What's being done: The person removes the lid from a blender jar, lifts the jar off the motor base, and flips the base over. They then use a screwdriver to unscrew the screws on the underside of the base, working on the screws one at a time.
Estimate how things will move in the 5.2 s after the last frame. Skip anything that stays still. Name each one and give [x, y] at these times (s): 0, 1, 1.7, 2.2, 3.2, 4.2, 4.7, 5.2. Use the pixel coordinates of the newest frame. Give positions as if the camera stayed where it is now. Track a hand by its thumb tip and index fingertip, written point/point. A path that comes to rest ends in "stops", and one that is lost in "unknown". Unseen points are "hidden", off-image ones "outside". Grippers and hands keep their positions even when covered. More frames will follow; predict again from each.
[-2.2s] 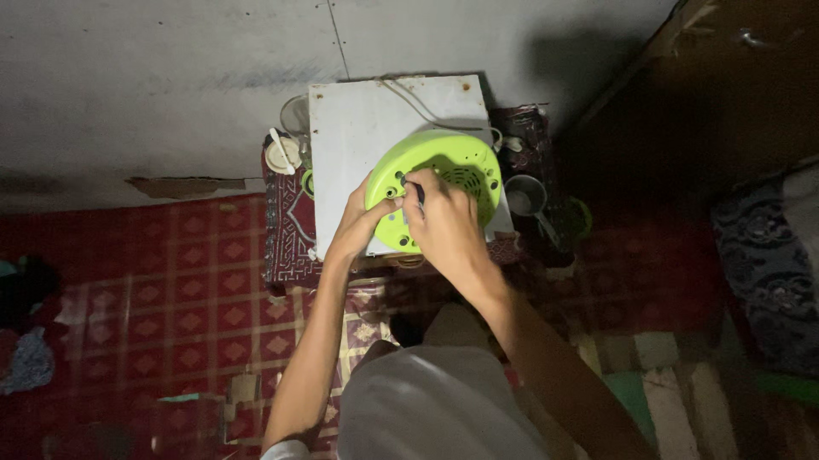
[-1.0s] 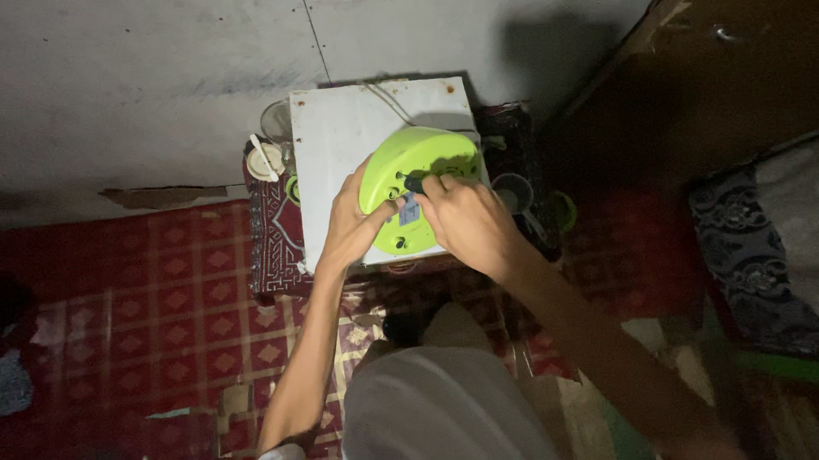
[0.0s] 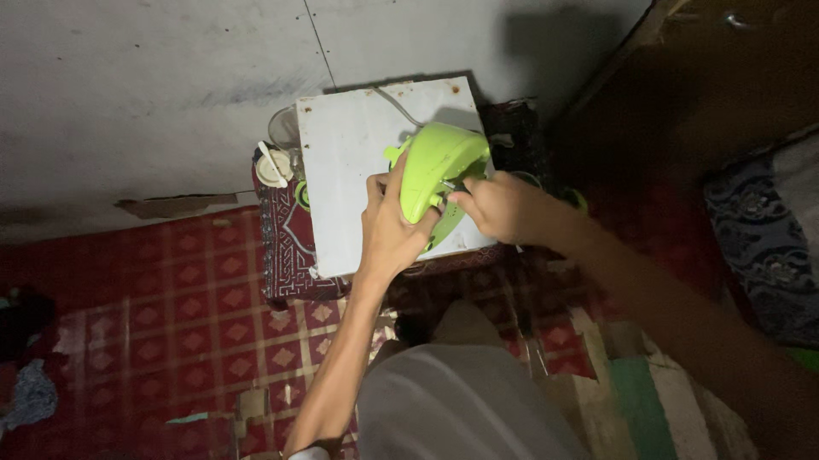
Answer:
lime green blender motor base: [435, 181] [450, 170] [451, 166] [430, 172] [429, 184] [442, 179] stops
black-handled screwdriver: [459, 188] [480, 185] [496, 182] [466, 154] [442, 148] [474, 156] [481, 155] [481, 150]
left hand: [433, 214]/[405, 148] [451, 207]/[430, 139] [452, 200]/[425, 135] [429, 180]/[394, 126] [416, 177]/[397, 155] [440, 181]/[417, 126] [445, 183]/[422, 121] [445, 187]/[416, 120]
right hand: [455, 204]/[472, 200] [475, 193]/[484, 201] [497, 169]/[487, 176] [477, 145]/[469, 140] [449, 125]/[455, 149] [483, 177]/[491, 159] [495, 160]/[496, 184] [485, 165]/[498, 157]

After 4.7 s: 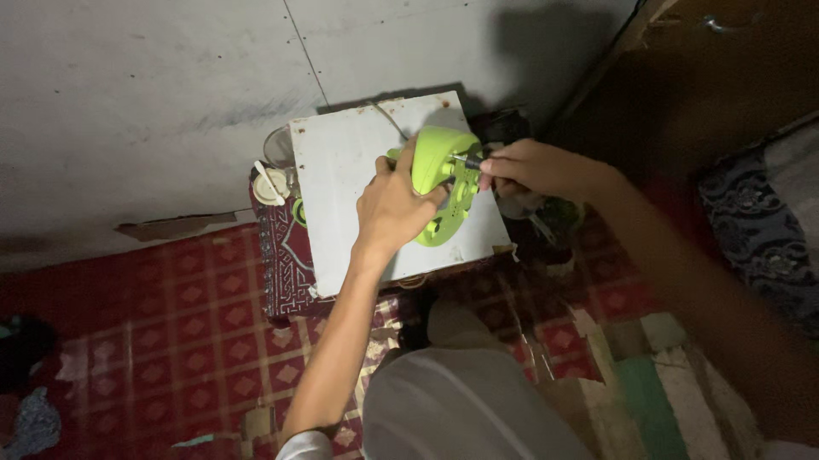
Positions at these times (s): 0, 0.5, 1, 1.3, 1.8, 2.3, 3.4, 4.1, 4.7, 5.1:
black-handled screwdriver: [476, 164] [475, 158] [459, 155] [444, 153] [454, 145] [456, 144] [453, 138] stops
left hand: [441, 192]/[415, 133] [442, 196]/[410, 132] [430, 196]/[393, 140] [422, 197]/[386, 142] [427, 192]/[390, 139] [428, 190]/[390, 136] [424, 185]/[389, 133] stops
right hand: [490, 168]/[492, 191] [480, 173]/[493, 164] [463, 146]/[470, 171] [450, 163]/[461, 159] [454, 138]/[456, 141] [456, 151]/[474, 148] [456, 136]/[476, 147] [458, 152]/[468, 136] [458, 155]/[469, 134] [453, 134]/[480, 152]

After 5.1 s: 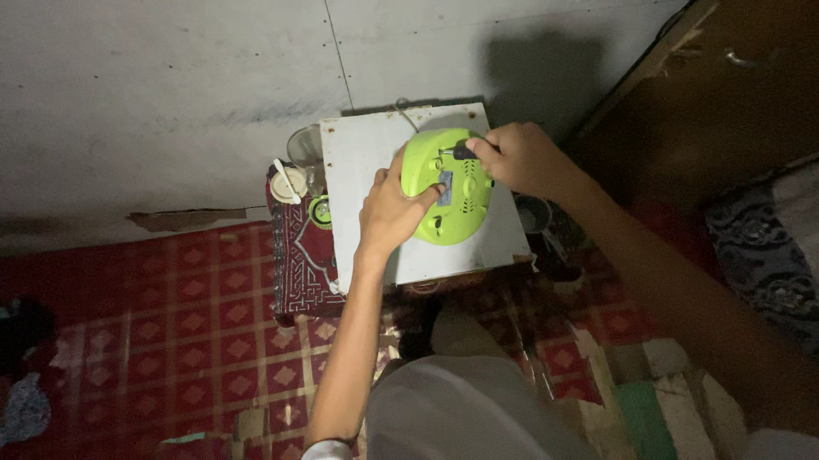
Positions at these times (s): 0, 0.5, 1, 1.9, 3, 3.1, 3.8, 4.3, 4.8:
right hand: [468, 147]/[493, 166] [471, 149]/[481, 160] [470, 170]/[482, 148] [481, 154]/[500, 158] [475, 149]/[493, 158] [476, 143]/[484, 153] [470, 150]/[484, 164] [466, 154]/[484, 166] [460, 152]/[473, 159]

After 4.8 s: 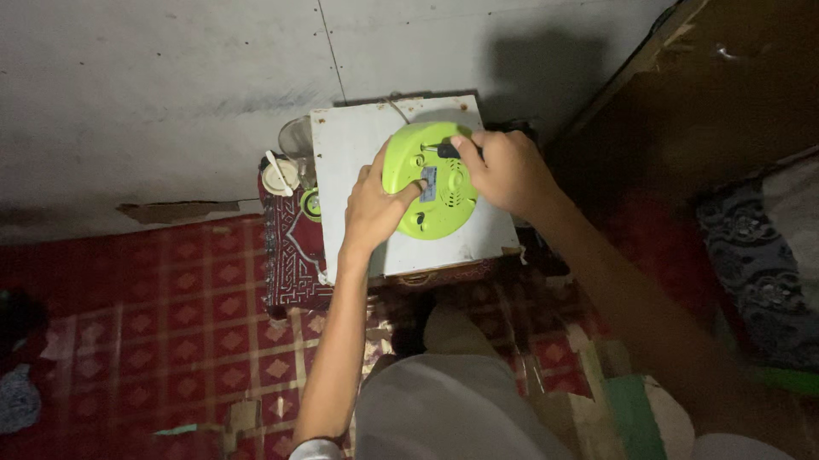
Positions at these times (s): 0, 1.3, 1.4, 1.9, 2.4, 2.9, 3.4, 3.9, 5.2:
lime green blender motor base: [430, 180] [438, 178] [439, 178] [438, 181] [428, 187] [422, 191] [413, 203] stops
black-handled screwdriver: [450, 149] [464, 141] [466, 137] [463, 143] [443, 165] [434, 196] [431, 217] [412, 217] [400, 213]
left hand: [421, 189]/[392, 135] [432, 185]/[397, 134] [432, 187]/[396, 134] [431, 191]/[398, 138] [417, 203]/[385, 149] [408, 219]/[375, 192] [379, 228]/[364, 206] [383, 234]/[363, 208] [374, 231]/[362, 206]
right hand: [454, 146]/[467, 153] [464, 138]/[479, 143] [467, 145]/[479, 136] [463, 148]/[475, 140] [443, 170]/[446, 155] [429, 195]/[434, 186] [438, 220]/[441, 207] [406, 225]/[414, 210] [392, 220]/[398, 209]

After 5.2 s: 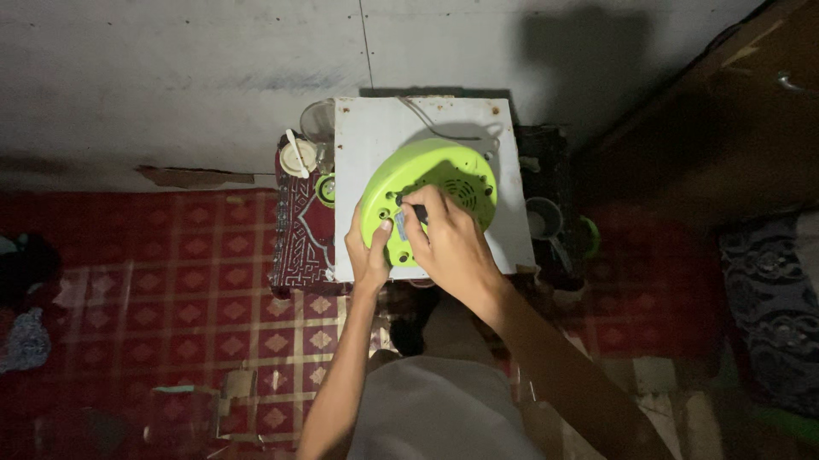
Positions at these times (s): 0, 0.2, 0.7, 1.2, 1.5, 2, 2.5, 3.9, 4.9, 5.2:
lime green blender motor base: [427, 202] [426, 200] [427, 196] [440, 198] [460, 200] [466, 197] [469, 190] [466, 214] [464, 206] [455, 202]
black-handled screwdriver: [413, 208] [412, 210] [471, 197] [439, 201] [452, 200] [460, 231] [466, 228] hidden [499, 180] [500, 220]
left hand: [386, 221]/[377, 194] [383, 219]/[374, 192] [392, 214]/[379, 184] [376, 203]/[392, 180] [413, 204]/[411, 168] [427, 201]/[420, 171] [431, 177]/[436, 155] [461, 162]/[473, 143] [437, 170]/[431, 141] [475, 260]/[415, 209]
right hand: [405, 214]/[412, 204] [403, 213]/[412, 203] [489, 183]/[483, 180] [421, 203]/[416, 164] [421, 232]/[432, 178] [425, 251]/[459, 204] [429, 233]/[455, 206] [453, 197]/[498, 137] [456, 185]/[492, 145] [477, 175]/[495, 163]

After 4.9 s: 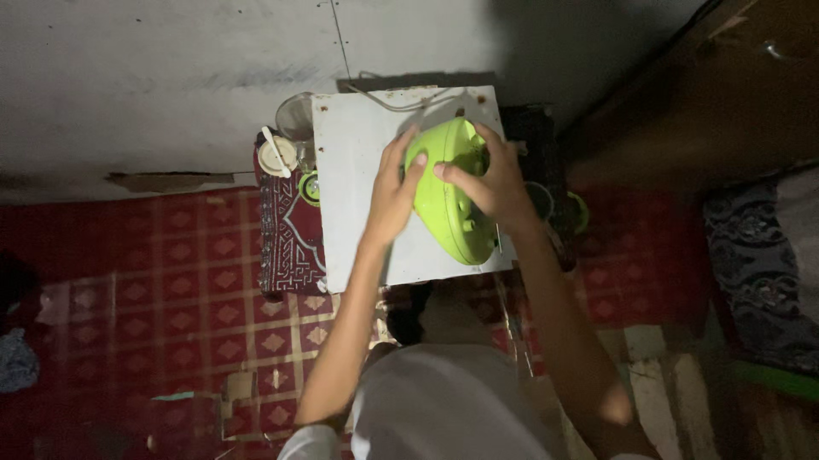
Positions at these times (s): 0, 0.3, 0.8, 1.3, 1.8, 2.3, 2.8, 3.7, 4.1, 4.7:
lime green blender motor base: [452, 192] [443, 189] [444, 172] [420, 153] [423, 163] [422, 156] [417, 148] [411, 154] [416, 153] [413, 145]
black-handled screwdriver: [485, 164] [488, 203] [507, 187] [480, 223] [450, 247] [428, 231] [421, 221] [412, 225] [413, 224] [412, 232]
left hand: [422, 157]/[414, 127] [466, 246]/[402, 199] [422, 215]/[398, 185] [366, 176]/[380, 168] [369, 190]/[379, 178] [367, 184]/[378, 169] [364, 179]/[375, 164] [359, 185]/[362, 166] [366, 183]/[367, 165] [362, 174]/[378, 170]
right hand: [442, 171]/[476, 127] [463, 160]/[481, 145] [551, 170]/[536, 173] [509, 232]/[502, 218] [455, 261]/[458, 238] [424, 242]/[431, 222] [418, 231]/[425, 214] [407, 234]/[416, 216] stops

